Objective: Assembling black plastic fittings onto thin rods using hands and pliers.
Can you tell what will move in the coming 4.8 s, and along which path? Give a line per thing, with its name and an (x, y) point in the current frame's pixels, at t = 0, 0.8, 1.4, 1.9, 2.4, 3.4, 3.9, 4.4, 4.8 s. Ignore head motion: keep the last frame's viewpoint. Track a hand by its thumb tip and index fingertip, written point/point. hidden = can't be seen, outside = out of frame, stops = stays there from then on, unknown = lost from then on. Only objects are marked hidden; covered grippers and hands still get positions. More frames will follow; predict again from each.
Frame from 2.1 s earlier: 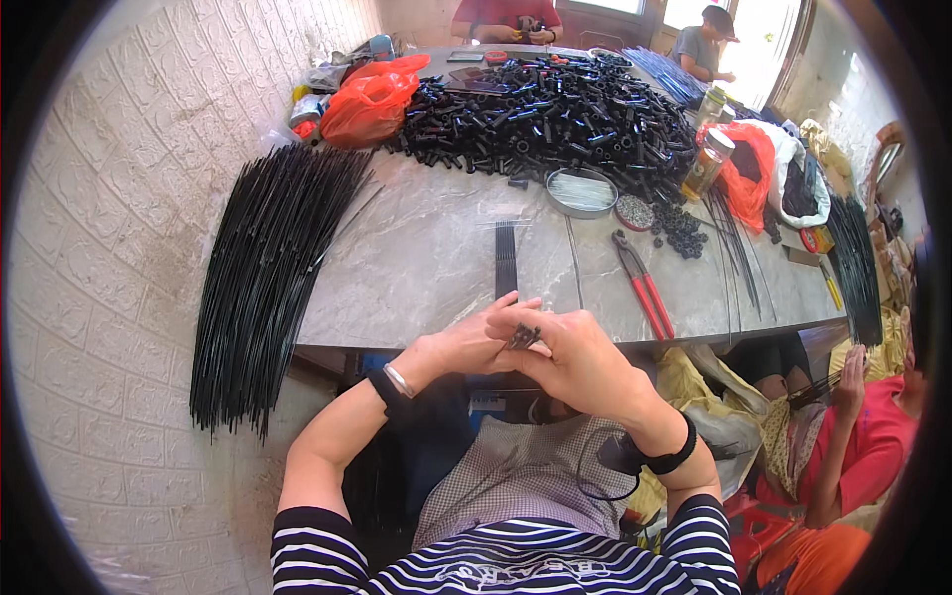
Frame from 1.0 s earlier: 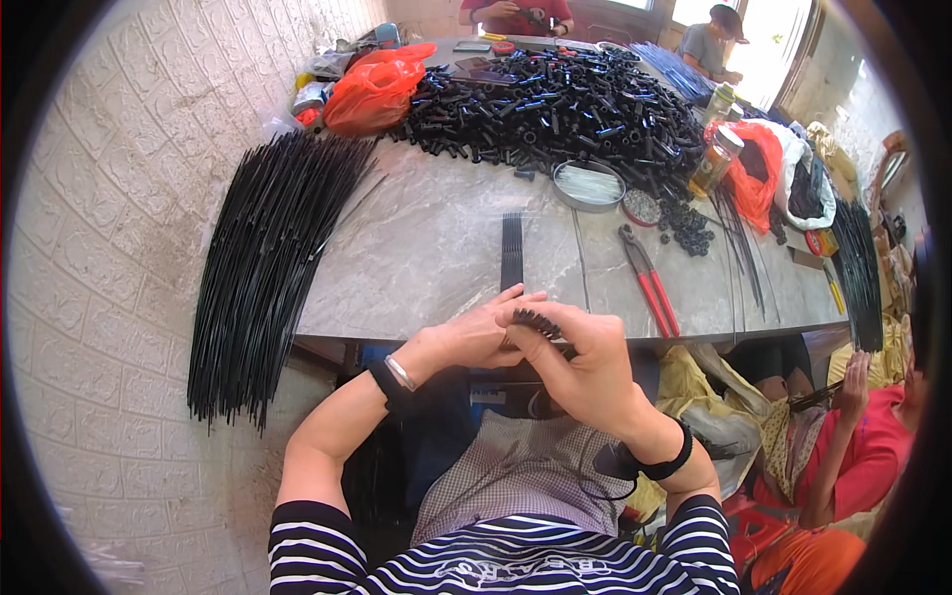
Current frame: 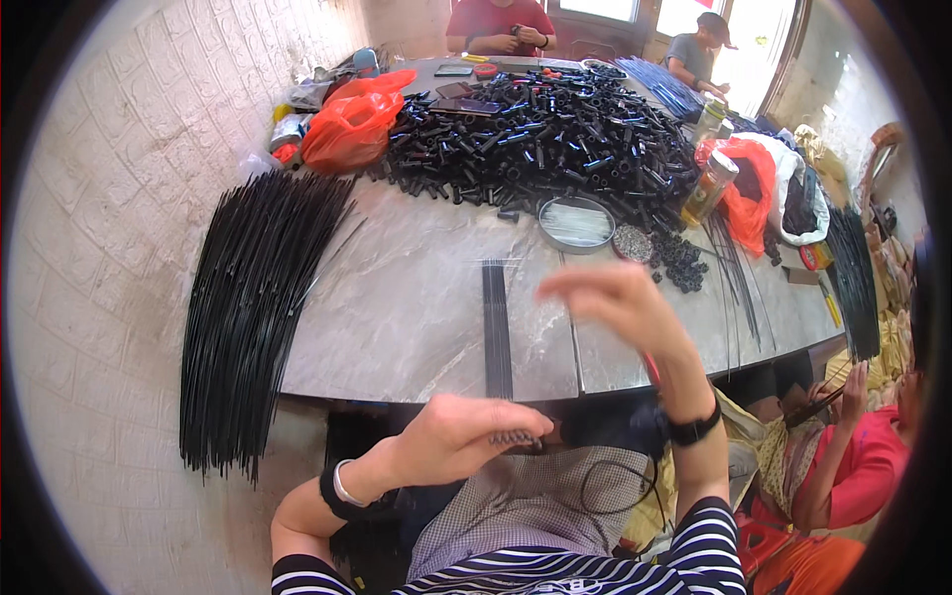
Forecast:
bundle of hinged black umbrella ribs: (500, 379) (507, 378) (507, 370) (507, 377) (509, 380) (509, 378) (508, 376) (511, 379) (504, 344)
thin silver wire: hidden (583, 225) (563, 424) (560, 426) (559, 426) (549, 422) (537, 430) (489, 456) (527, 484)
left hand: (518, 442)/(539, 426) (519, 442)/(541, 432) (519, 412)/(543, 402) (525, 419)/(544, 403) (531, 426)/(553, 403) (530, 425)/(558, 394) (529, 424)/(546, 401) (530, 431)/(539, 422) (531, 426)/(563, 370)
right hand: (566, 312)/(548, 284) (588, 222)/(589, 220) (607, 430)/(584, 429) (601, 435)/(585, 430) (602, 430)/(590, 425) (599, 425)/(582, 425) (571, 430)/(564, 420) (521, 458)/(496, 444) (526, 462)/(502, 451)

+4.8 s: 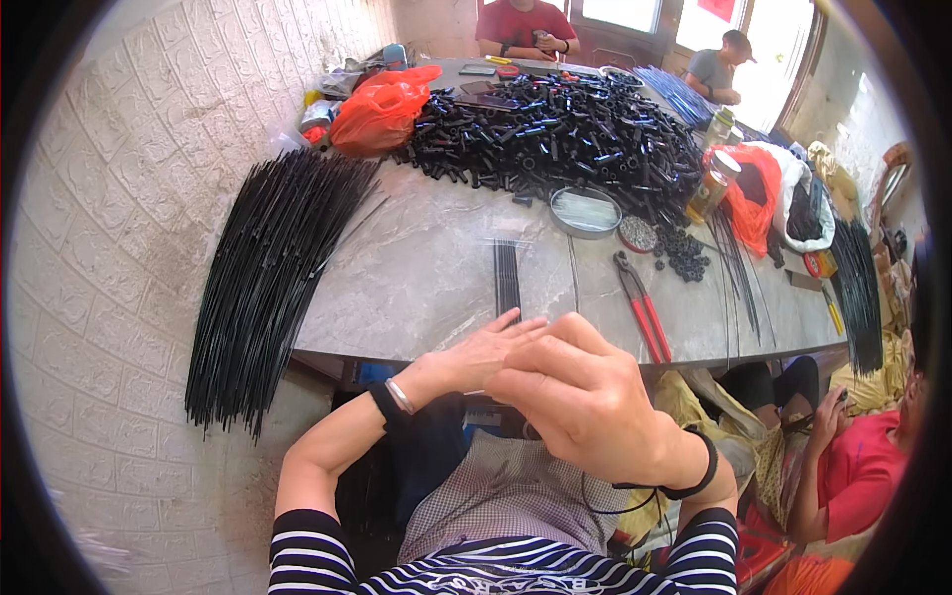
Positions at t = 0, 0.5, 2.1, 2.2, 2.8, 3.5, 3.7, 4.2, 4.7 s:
bundle of hinged black umbrella ribs: (509, 302) (524, 379) (410, 446) (405, 452) (554, 378) (546, 365) (545, 348) (541, 418) (564, 441)
thin silver wire: (525, 440) (547, 473) (606, 436) (599, 443) (585, 400) (570, 356) (564, 345) (548, 363) (556, 385)
left hand: (531, 392)/(563, 341) (534, 403)/(571, 394) (210, 415)/(217, 350) (209, 425)/(213, 356) (605, 312)/(589, 275) (565, 368)/(576, 366) (562, 358)/(568, 375) (552, 361)/(568, 387) (566, 383)/(576, 401)
right hand: (523, 402)/(502, 382) (606, 383)/(607, 320) (472, 520)/(471, 501) (479, 512)/(483, 491) (522, 407)/(521, 403) (524, 451)/(516, 451) (598, 392)/(593, 388) (651, 303)/(609, 308) (554, 446)/(561, 420)

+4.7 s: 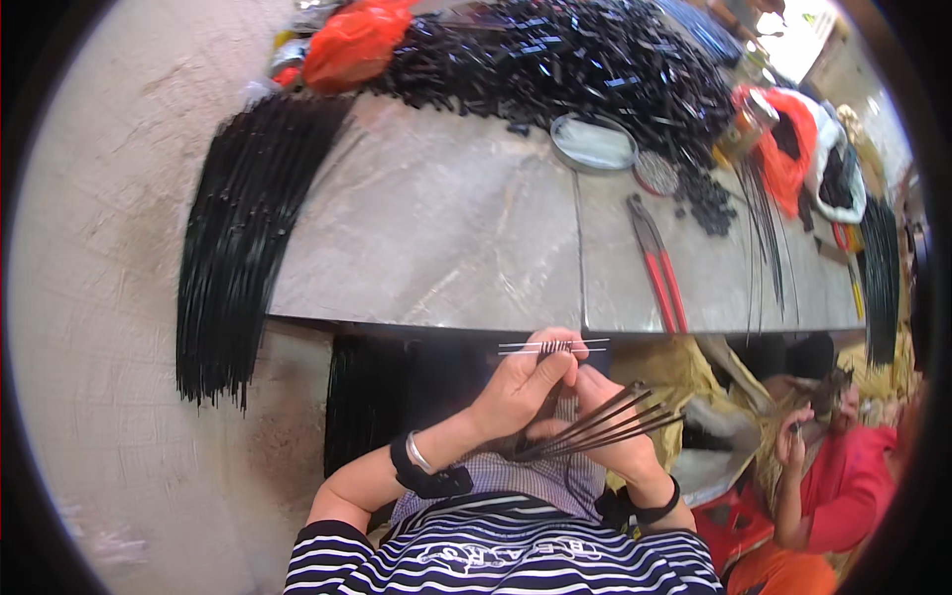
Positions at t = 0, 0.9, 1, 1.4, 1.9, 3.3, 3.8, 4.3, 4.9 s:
bundle of hinged black umbrella ribs: (558, 416) (532, 410) (532, 410) (529, 413) (533, 413) (573, 376) (564, 389) (572, 383) (576, 366)
thin silver wire: (553, 351) (559, 347) (558, 348) (553, 346) (553, 346) hidden (577, 352) stops
left hand: (562, 355)/(574, 375) (534, 379)/(536, 360) (531, 377)/(535, 360) (526, 377)/(527, 359) (524, 373)/(531, 359) (413, 68)/(391, 77) (456, 78)/(442, 71) (452, 75)/(443, 79) (403, 76)/(378, 93)
right hand: (548, 418)/(558, 389) (533, 399)/(532, 389) (533, 398)/(530, 386) (530, 399)/(525, 385) (528, 402)/(523, 383) (553, 384)/(547, 382) (546, 385)/(541, 382) (550, 388)/(546, 386) (554, 378)/(552, 376)

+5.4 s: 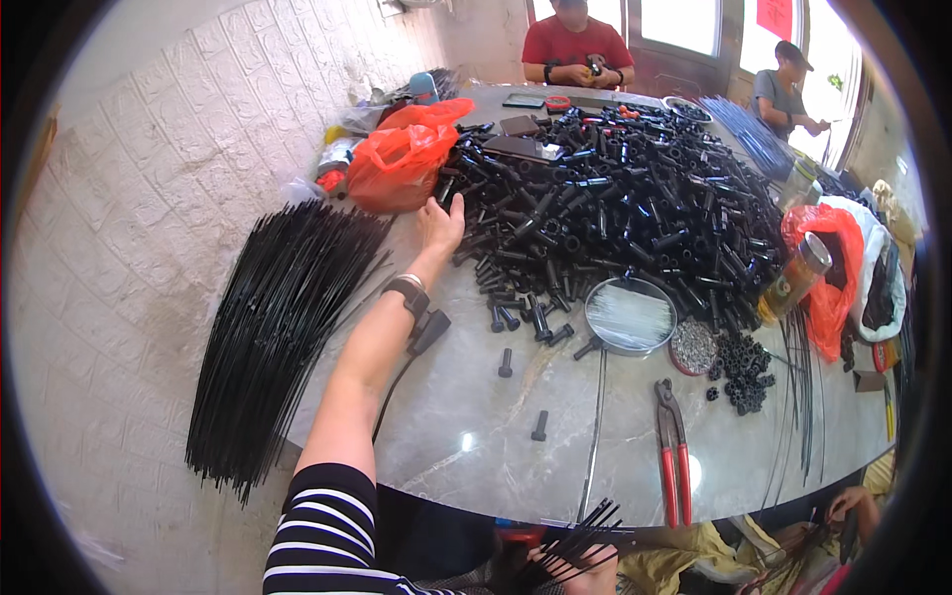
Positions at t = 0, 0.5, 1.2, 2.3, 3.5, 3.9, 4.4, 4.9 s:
bundle of hinged black umbrella ribs: (565, 550) (558, 554) (556, 558) (552, 561) (553, 569) (556, 572) (549, 578) (544, 579)
thin silver wire: (580, 531) (583, 533) (580, 534) (582, 537) (586, 542) (586, 547) (585, 556) (583, 526)
black plastic tube fitting: (540, 425) (540, 425) (540, 425) (540, 425) (540, 425) (540, 425) (540, 425) (527, 466)
left hand: (463, 195)/(437, 201) (499, 200)/(477, 197) (498, 201)/(478, 205) (452, 228)/(448, 211) (595, 196)/(566, 150) (462, 250)/(447, 248) (488, 246)/(479, 237) (531, 435)/(524, 424)
right hand: (546, 558)/(542, 559) (541, 559)/(539, 561) (536, 561)/(537, 550) (542, 564)/(538, 551) (542, 569)/(541, 561) (545, 571)/(541, 567) (538, 580)/(537, 565) (537, 566)/(532, 554)

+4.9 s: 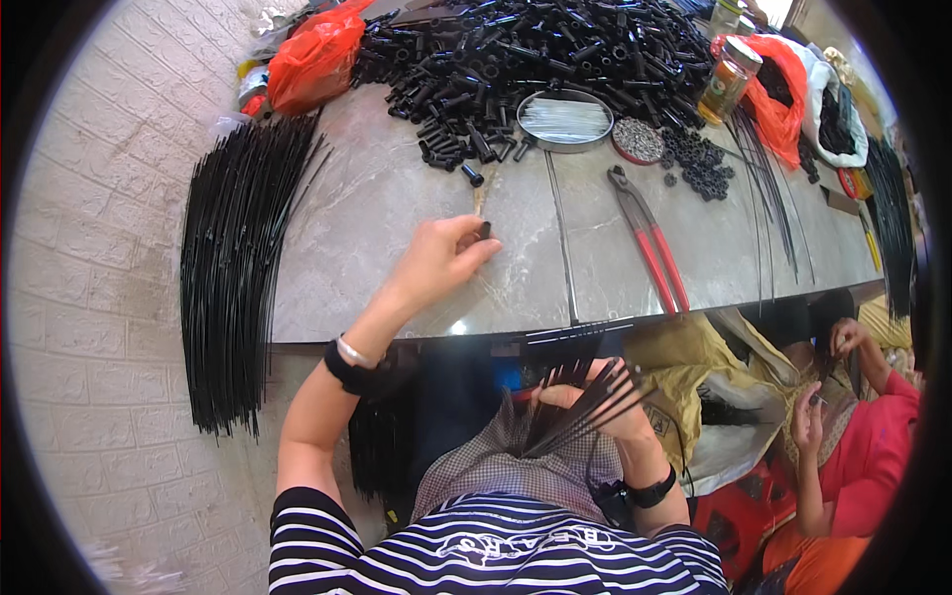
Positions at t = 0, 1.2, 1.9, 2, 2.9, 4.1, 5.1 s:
bundle of hinged black umbrella ribs: (559, 405) (534, 406) (522, 408) (523, 408) (522, 408) (519, 410) (511, 405)
thin silver wire: (580, 335) (536, 335) (532, 326) (530, 324) (526, 323) (503, 334) (510, 330)
black plastic tube fitting: (485, 231) (466, 323) (459, 324) (463, 324) (470, 325) (464, 334) (468, 333)
left hand: (498, 252)/(489, 246) (473, 321)/(495, 307) (462, 322)/(482, 310) (464, 323)/(482, 312) (471, 323)/(487, 314) (467, 329)/(485, 319) (481, 351)/(487, 323)
right hand: (547, 391)/(538, 379) (524, 404)/(519, 397) (511, 404)/(504, 396) (511, 402)/(503, 394) (506, 401)/(506, 394) (502, 401)/(500, 395) (499, 405)/(498, 398)

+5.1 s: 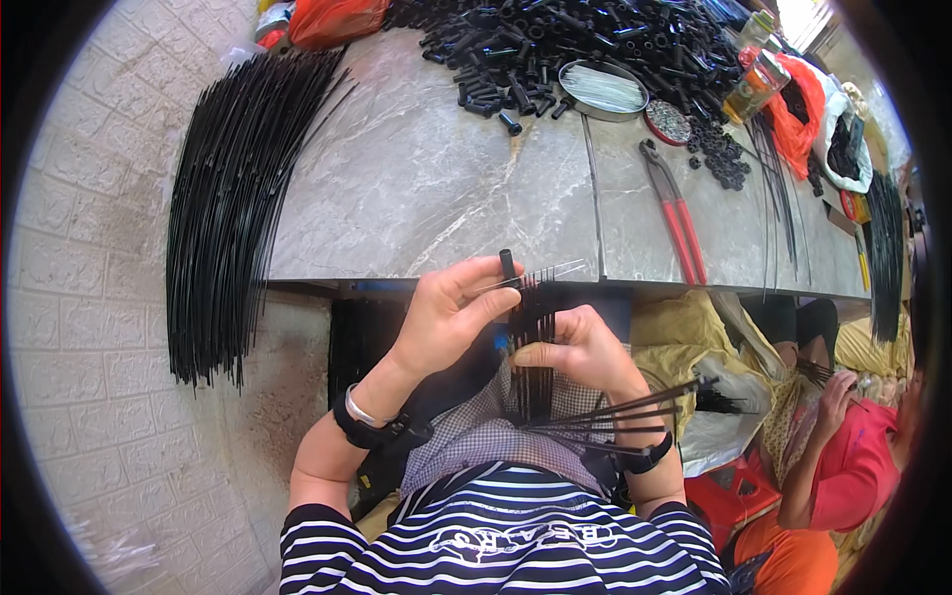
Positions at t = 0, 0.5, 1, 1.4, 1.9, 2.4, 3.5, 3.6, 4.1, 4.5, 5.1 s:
bundle of hinged black umbrella ribs: (534, 357) (531, 363) (532, 366) (528, 374) (527, 376) (522, 365) (599, 372) (597, 374) (556, 375) (550, 360) (548, 364)
thin silver wire: (538, 278) (530, 282) (526, 292) (520, 302) (518, 311) (549, 317) (653, 321) (649, 322) (597, 314) (593, 293) (574, 296)
black plastic tube fitting: (509, 271) (504, 275) (506, 281) (502, 293) (504, 302) (527, 316) (646, 308) (641, 309) (586, 303) (573, 281) (559, 284)
left hand: (510, 296)/(517, 268) (507, 296)/(518, 274) (503, 306)/(513, 275) (495, 318)/(511, 286) (490, 328)/(508, 292) (519, 353)/(536, 322) (602, 325)/(620, 286) (599, 323)/(616, 284) (570, 297)/(577, 280) (570, 321)/(581, 276) (557, 329)/(567, 295)
right hand: (519, 357)/(516, 350) (513, 362)/(510, 359) (513, 357)/(517, 334) (521, 344)/(520, 342) (521, 350)/(516, 349) (534, 358)/(526, 350) (623, 359)/(612, 323) (618, 361)/(607, 324) (571, 356)/(561, 326) (564, 338)/(554, 310) (556, 343)/(552, 326)

